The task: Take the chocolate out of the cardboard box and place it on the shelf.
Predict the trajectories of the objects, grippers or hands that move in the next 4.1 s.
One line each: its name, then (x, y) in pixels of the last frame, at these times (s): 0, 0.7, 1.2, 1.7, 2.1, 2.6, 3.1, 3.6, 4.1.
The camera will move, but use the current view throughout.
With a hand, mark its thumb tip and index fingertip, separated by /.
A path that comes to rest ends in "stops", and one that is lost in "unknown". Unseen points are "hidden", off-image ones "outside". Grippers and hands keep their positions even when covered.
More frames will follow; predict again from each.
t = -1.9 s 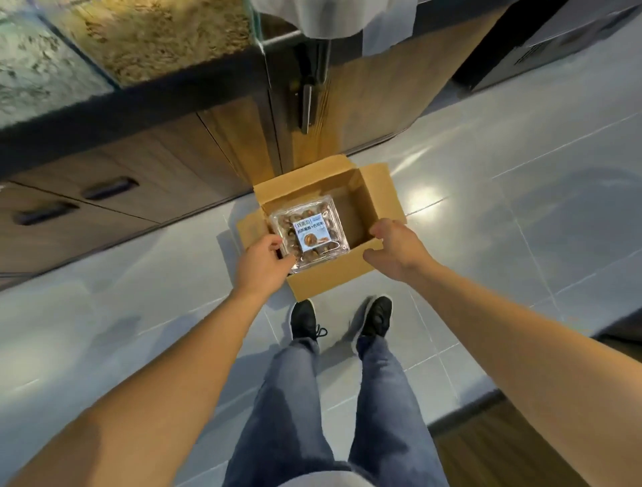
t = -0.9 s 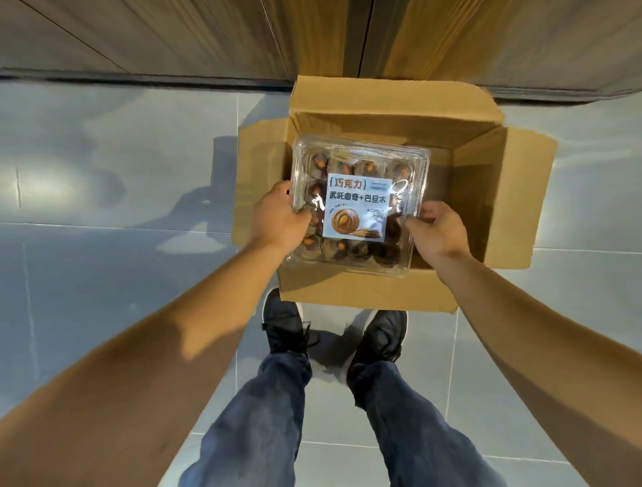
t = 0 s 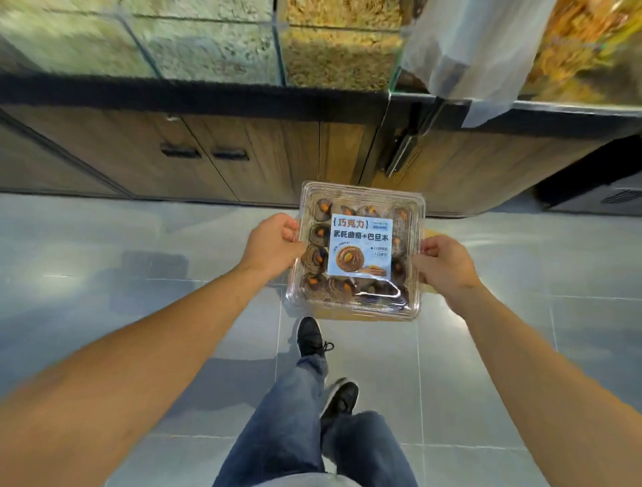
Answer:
clear box of chocolate cookies with blue label: (359, 250) (214, 327) outside outside outside outside outside outside outside
left hand: (304, 247)/(300, 231) (23, 387)/outside outside outside outside outside outside outside outside
right hand: (411, 262)/(414, 252) (346, 354)/(356, 332) outside outside outside outside outside outside outside

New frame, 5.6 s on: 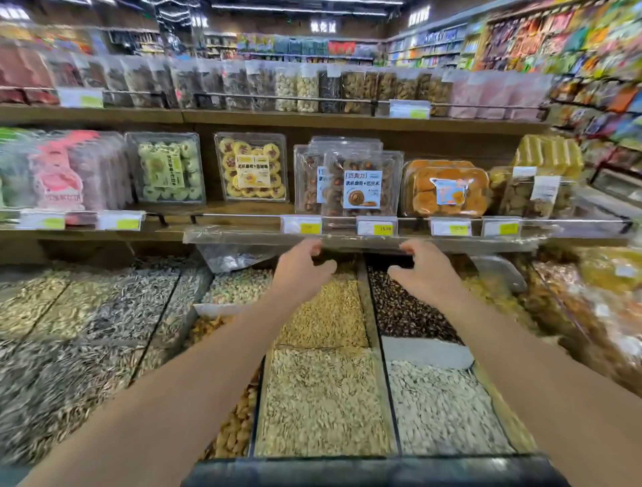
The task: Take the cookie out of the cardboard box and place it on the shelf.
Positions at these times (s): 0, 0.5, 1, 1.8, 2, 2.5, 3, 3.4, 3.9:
left hand: (332, 256)/(320, 235) outside/(418, 459) outside outside outside outside outside outside outside
right hand: (389, 265)/(400, 242) outside unknown

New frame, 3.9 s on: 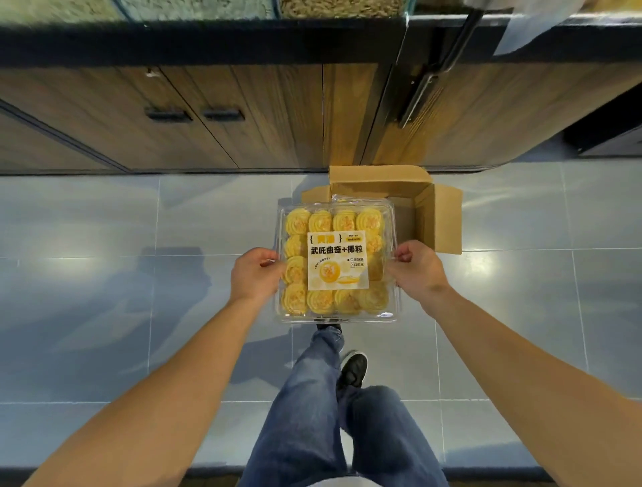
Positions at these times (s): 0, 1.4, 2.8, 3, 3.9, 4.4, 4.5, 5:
clear box of yellow coconut cookies: (336, 260) outside outside outside outside outside outside hidden
left hand: (283, 264)/(281, 257) outside outside outside outside outside outside outside
right hand: (390, 265)/(391, 256) outside unknown

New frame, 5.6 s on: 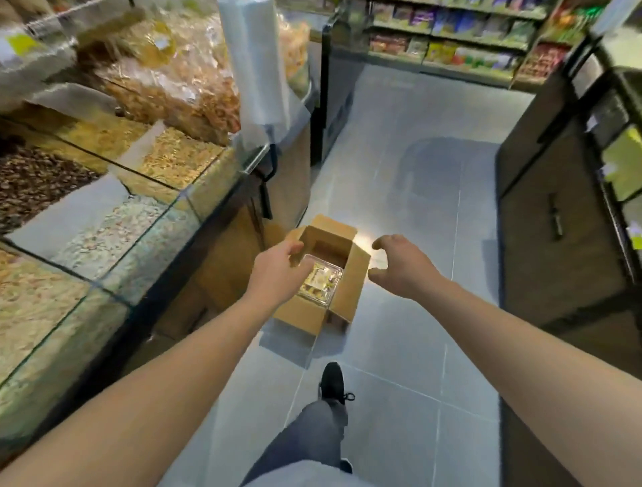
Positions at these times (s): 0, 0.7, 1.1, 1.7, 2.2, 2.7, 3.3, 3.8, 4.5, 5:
clear box of cranberry-topped cookies: (318, 280) (318, 280) (318, 280) (318, 280) (318, 280) (316, 281) (322, 236) (348, 200) (371, 244) (190, 446)
left hand: (314, 258)/(303, 243) (324, 217)/(314, 216) (314, 217)/(305, 222) (330, 241)/(321, 250) (322, 278)/(314, 283) (311, 292)/(305, 295) (318, 251)/(317, 249) (358, 221)/(357, 224) (406, 314)/(409, 320) outside
right hand: (365, 269)/(373, 247) (354, 210)/(352, 203) (339, 203)/(333, 200) (339, 218)/(331, 219) (332, 259)/(330, 257) (325, 260)/(325, 262) (334, 207)/(331, 209) (361, 160)/(359, 160) (386, 180)/(381, 176) (244, 306)/(240, 301)

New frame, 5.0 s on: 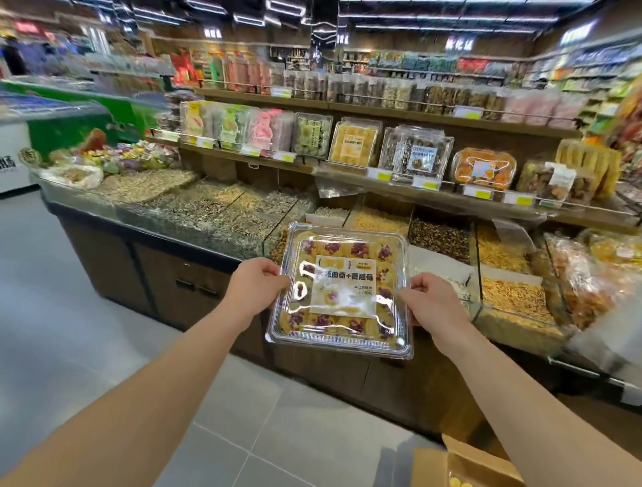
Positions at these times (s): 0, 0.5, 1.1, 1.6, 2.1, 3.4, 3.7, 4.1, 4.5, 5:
clear box of cranberry-topped cookies: (343, 288) (314, 214) (294, 160) (295, 125) (309, 133) (303, 136) (303, 136) (303, 136) hidden hidden
left hand: (286, 280)/(282, 283) (276, 207)/(274, 210) (267, 155)/(265, 155) (272, 121)/(270, 118) (287, 126)/(286, 125) (293, 148)/(295, 140) (282, 161)/(286, 156) (279, 219)/(288, 217) (299, 300)/(315, 296) (375, 426)/(394, 421)
right hand: (398, 291)/(400, 290) (350, 215)/(352, 216) (318, 164)/(320, 163) (313, 130)/(316, 129) (324, 141)/(325, 140) (311, 148)/(319, 141) (296, 166)/(303, 162) (285, 232)/(297, 234) (299, 331)/(321, 337) (378, 485)/outside

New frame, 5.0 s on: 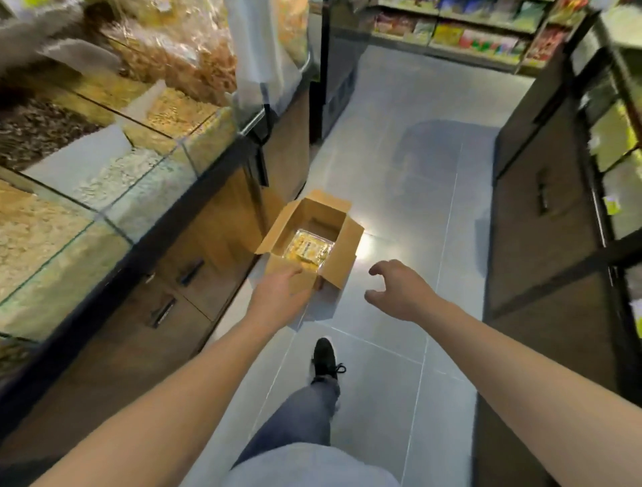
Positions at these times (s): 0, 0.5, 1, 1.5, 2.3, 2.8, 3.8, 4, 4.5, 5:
clear box of yellow coconut cookies: (308, 250) (308, 250) (308, 250) (308, 250) (308, 249) (312, 242) (323, 142) (337, 113) (323, 112) (160, 203)
left hand: (310, 286)/(302, 267) (337, 190)/(330, 182) (309, 177)/(303, 174) (324, 209)/(314, 216) (308, 256)/(299, 259) (308, 255)/(302, 257) (313, 165)/(305, 164) (330, 134)/(322, 131) (322, 148)/(309, 144) (82, 314)/(51, 314)
right hand: (363, 290)/(367, 271) (369, 186)/(370, 177) (341, 165)/(339, 164) (333, 187)/(327, 190) (319, 238)/(314, 236) (324, 227)/(322, 227) (334, 113)/(334, 114) (350, 82)/(349, 84) (345, 77)/(341, 77) (219, 137)/(215, 131)

